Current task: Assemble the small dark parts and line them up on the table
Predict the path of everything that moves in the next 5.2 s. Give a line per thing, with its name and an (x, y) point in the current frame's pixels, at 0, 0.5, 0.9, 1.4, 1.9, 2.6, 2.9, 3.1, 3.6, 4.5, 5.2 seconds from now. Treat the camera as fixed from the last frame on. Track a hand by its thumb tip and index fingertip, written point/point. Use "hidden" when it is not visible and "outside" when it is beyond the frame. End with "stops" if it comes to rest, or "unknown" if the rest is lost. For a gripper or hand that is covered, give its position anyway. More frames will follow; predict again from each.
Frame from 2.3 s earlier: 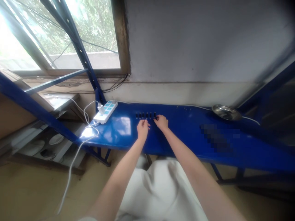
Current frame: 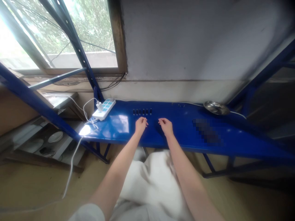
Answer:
small dark USB-stick-like part: (151, 111) (151, 111) (151, 111) (151, 111) (151, 112) (156, 108) (156, 101) (157, 101) (157, 105) (157, 110) (156, 111)
left hand: (145, 119)/(147, 121) (145, 119)/(147, 121) (145, 119)/(147, 121) (146, 119)/(147, 121) (145, 119)/(147, 121) (154, 109)/(152, 103) (153, 101)/(155, 101) (156, 104)/(156, 101) (154, 104)/(152, 106) (152, 107)/(150, 111) (156, 111)/(154, 113)
right hand: (160, 120)/(158, 120) (160, 120)/(158, 120) (159, 120)/(158, 121) (153, 117)/(154, 115) (151, 113)/(151, 114) (158, 112)/(158, 113) (160, 105)/(159, 106) (161, 104)/(160, 105) (160, 106)/(160, 109) (160, 112)/(160, 113) (154, 114)/(155, 116)

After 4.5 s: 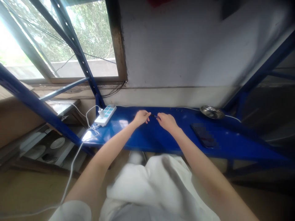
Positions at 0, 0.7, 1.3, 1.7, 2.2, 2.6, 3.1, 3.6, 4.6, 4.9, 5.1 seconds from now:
small dark USB-stick-like part: (155, 117) (155, 118) (163, 115) stops
left hand: (151, 114)/(149, 117) (154, 117)/(153, 119) (147, 122)/(148, 125) (146, 123)/(147, 126) (146, 124)/(147, 127) (146, 124)/(147, 127) (146, 124)/(147, 127) (146, 124)/(147, 128) (150, 117)/(149, 113) (148, 114)/(149, 111) (149, 114)/(150, 110)
right hand: (158, 118)/(159, 119) (153, 120)/(154, 122) (161, 117)/(163, 118) (162, 117)/(162, 118) (162, 118)/(162, 118) (162, 119)/(163, 117) (155, 121)/(156, 118) (145, 120)/(147, 119) (154, 119)/(152, 119) (157, 113)/(154, 110) (160, 108)/(155, 114)

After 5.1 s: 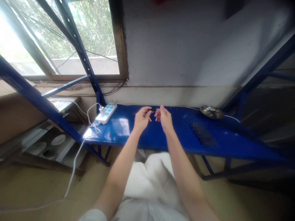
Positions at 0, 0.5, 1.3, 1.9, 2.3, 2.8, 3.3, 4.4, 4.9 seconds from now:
small dark USB-stick-like part: (150, 111) (155, 113) (154, 112) (153, 110) (150, 113) (153, 114) (163, 116) stops
small dark USB-stick-like part: (135, 116) (135, 116) (135, 116) (135, 116) (135, 116) (135, 116) (135, 116) (133, 121) (133, 122)
left hand: (150, 112)/(151, 109) (152, 113)/(153, 111) (147, 108)/(146, 117) (145, 109)/(144, 113) (151, 113)/(149, 116) (152, 118)/(152, 115) (143, 123)/(144, 124) stops
right hand: (161, 107)/(156, 112) (160, 107)/(161, 117) (157, 111)/(156, 117) (156, 112)/(156, 115) (150, 116)/(150, 119) (151, 118)/(154, 121) (162, 119)/(163, 120) (161, 117)/(162, 118) (163, 118)/(163, 119)

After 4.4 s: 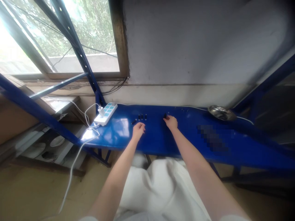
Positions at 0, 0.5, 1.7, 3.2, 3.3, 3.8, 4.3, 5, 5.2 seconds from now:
small dark USB-stick-like part: (134, 123) (134, 124) (150, 115) (158, 119) (158, 116) (153, 120) (154, 123) (167, 119) (167, 119)
left hand: (144, 125)/(145, 127) (142, 125)/(144, 126) (145, 117)/(146, 115) (147, 118)/(147, 123) (149, 119)/(148, 124) (153, 119)/(151, 123) (152, 120)/(152, 121) (139, 126)/(140, 127) (140, 127)/(141, 128)
right hand: (165, 119)/(165, 119) (167, 120)/(167, 120) (160, 114)/(160, 120) (162, 121)/(160, 121) (161, 119)/(160, 119) (152, 124)/(152, 124) (151, 125)/(155, 127) (166, 121)/(166, 122) (165, 121)/(165, 122)

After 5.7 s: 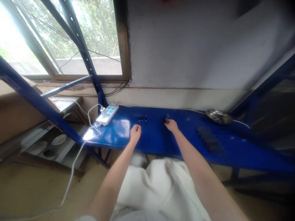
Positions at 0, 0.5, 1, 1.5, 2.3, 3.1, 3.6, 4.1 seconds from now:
small dark USB-stick-like part: (140, 119) (140, 119) (140, 119) (140, 117) (149, 117) (154, 123) (153, 123) (156, 121)
left hand: (140, 127)/(141, 128) (140, 127)/(141, 128) (137, 125)/(136, 121) (139, 120)/(142, 113) (145, 117)/(147, 115) (150, 120)/(151, 126) (149, 119)/(148, 128) (148, 119)/(150, 122)
right hand: (166, 124)/(165, 124) (166, 124)/(167, 124) (168, 126)/(169, 124) (173, 128)/(171, 126) (163, 121)/(159, 123) (160, 119)/(159, 128) (159, 120)/(160, 129) (162, 119)/(161, 127)

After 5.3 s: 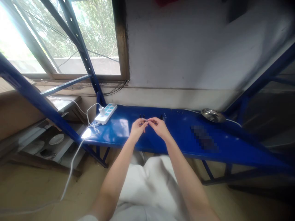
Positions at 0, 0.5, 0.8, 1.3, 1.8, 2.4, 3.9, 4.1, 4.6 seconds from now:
small dark USB-stick-like part: (147, 121) (147, 122) (157, 122) (164, 123) (164, 124) (165, 123) hidden hidden hidden
small dark USB-stick-like part: (141, 116) (141, 116) (141, 116) (141, 116) (141, 116) (141, 116) (147, 115) (148, 121) (150, 121)
left hand: (148, 122)/(147, 121) (146, 120)/(146, 121) (140, 122)/(140, 123) (138, 128)/(139, 128) (138, 128)/(139, 128) (136, 127)/(136, 126) (144, 115)/(145, 114) (149, 120)/(150, 118) (145, 118)/(146, 123)
right hand: (148, 122)/(148, 122) (144, 125)/(146, 127) (154, 123)/(156, 124) (161, 123)/(162, 124) (162, 124)/(163, 125) (164, 125)/(165, 125) (156, 115)/(154, 122) (156, 117)/(155, 126) (156, 120)/(155, 127)

